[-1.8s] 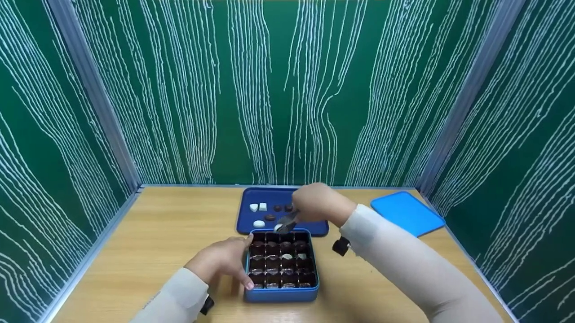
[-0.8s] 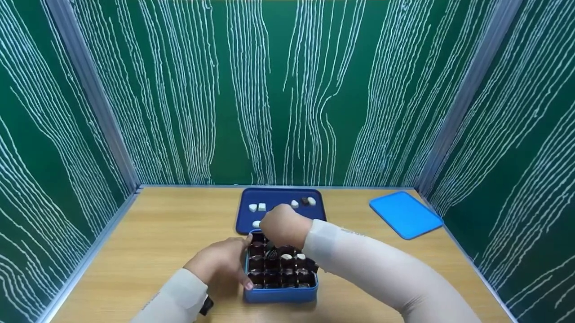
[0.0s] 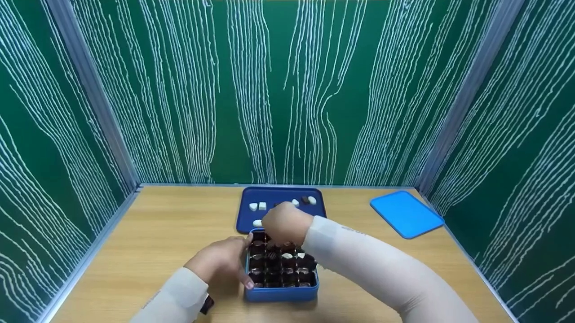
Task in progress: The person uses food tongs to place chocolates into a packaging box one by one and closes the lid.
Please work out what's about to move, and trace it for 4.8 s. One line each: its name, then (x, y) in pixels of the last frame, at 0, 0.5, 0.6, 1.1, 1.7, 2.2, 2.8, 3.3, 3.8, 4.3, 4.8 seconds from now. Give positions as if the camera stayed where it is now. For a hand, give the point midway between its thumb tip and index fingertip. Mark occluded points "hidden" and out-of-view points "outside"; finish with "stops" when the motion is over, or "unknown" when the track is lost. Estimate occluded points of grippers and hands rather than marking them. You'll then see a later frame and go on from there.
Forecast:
metal food tongs: (272, 249) (268, 215) (268, 216) (265, 218) (278, 219) (279, 214) (263, 240) (258, 248) (257, 243) (256, 239) (298, 198)
white oval chocolate: (257, 223) (257, 223) (257, 223) (258, 222) (271, 221) (271, 216) (256, 246) (254, 252) (256, 254) stops
right hand: (292, 238) (290, 211) (289, 212) (284, 214) (300, 212) (300, 209) (285, 233) (279, 233) unknown

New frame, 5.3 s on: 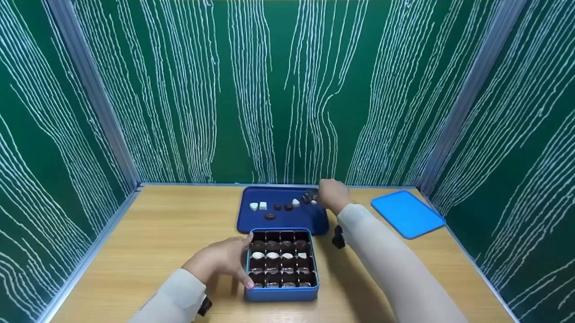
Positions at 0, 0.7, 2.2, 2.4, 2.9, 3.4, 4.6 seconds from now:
metal food tongs: (312, 196) (312, 203) (314, 248) (311, 253) (305, 258) (304, 265) (278, 210)
dark square chocolate: (306, 200) (307, 203) (305, 254) (304, 259) (303, 265) (304, 269) (304, 270)
right hand: (331, 196) (331, 202) (334, 241) (329, 246) (324, 242) (319, 248) (299, 208)

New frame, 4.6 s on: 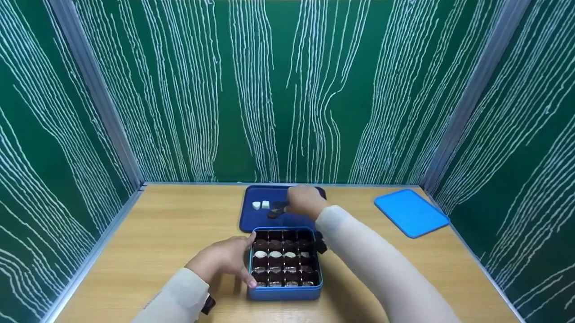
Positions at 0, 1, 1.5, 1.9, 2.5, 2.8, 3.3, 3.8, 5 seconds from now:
metal food tongs: (280, 209) (307, 215) (306, 217) (307, 214) (301, 236) (299, 252) (293, 260) (291, 265) (305, 202)
brown oval chocolate: (272, 214) (302, 220) (300, 221) (301, 219) (292, 243) (293, 259) (291, 265) stops
right hand: (301, 207) (325, 210) (326, 212) (327, 208) (323, 232) (317, 248) (313, 249) (306, 256) (324, 202)

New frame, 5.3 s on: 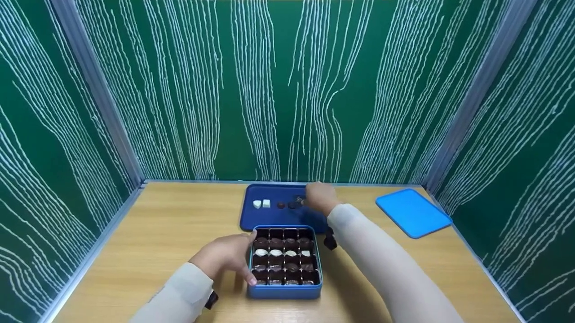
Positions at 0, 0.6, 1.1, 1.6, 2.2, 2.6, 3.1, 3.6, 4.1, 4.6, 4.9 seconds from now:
metal food tongs: (299, 202) (311, 213) (316, 214) (316, 215) (297, 228) (284, 251) (277, 257) (276, 261) (292, 205) (286, 202) (286, 204)
dark round chocolate: (292, 205) (308, 217) (313, 219) (311, 220) (289, 235) (278, 258) (276, 263) (276, 267) stops
right hand: (319, 200) (329, 208) (333, 208) (332, 211) (319, 226) (299, 246) (293, 248) (291, 249) (310, 206) (303, 204) (303, 203)

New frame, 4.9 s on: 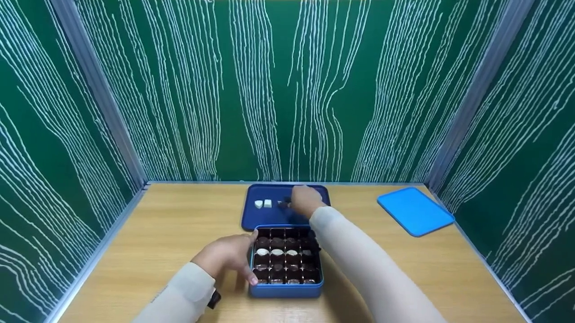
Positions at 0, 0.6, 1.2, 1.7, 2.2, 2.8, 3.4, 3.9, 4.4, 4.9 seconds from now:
metal food tongs: (287, 203) (314, 213) (316, 215) (315, 213) (301, 202) (268, 247) (260, 258) (259, 256) (305, 199) (322, 194)
small dark round chocolate: (283, 205) (310, 217) (312, 219) (312, 219) (297, 208) (263, 256) (259, 264) stops
right hand: (304, 202) (330, 204) (333, 207) (332, 206) (321, 200) (283, 244) (276, 244) (277, 245) (318, 200) (340, 194)

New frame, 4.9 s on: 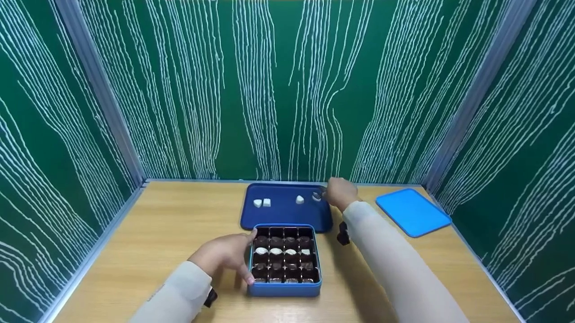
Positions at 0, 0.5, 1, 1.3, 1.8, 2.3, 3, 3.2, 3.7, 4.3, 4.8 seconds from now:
metal food tongs: (322, 194) (323, 199) (324, 213) (324, 214) (322, 212) (317, 236) (312, 267) (311, 270) (307, 276) (310, 219) (308, 198)
white rounded chocolate: (316, 196) (318, 200) (321, 216) (319, 217) (315, 215) (308, 241) (306, 273) (305, 276) (308, 278) stops
right hand: (339, 194) (339, 199) (340, 206) (342, 209) (338, 206) (336, 236) (330, 257) (327, 254) (325, 267) (327, 223) (326, 201)

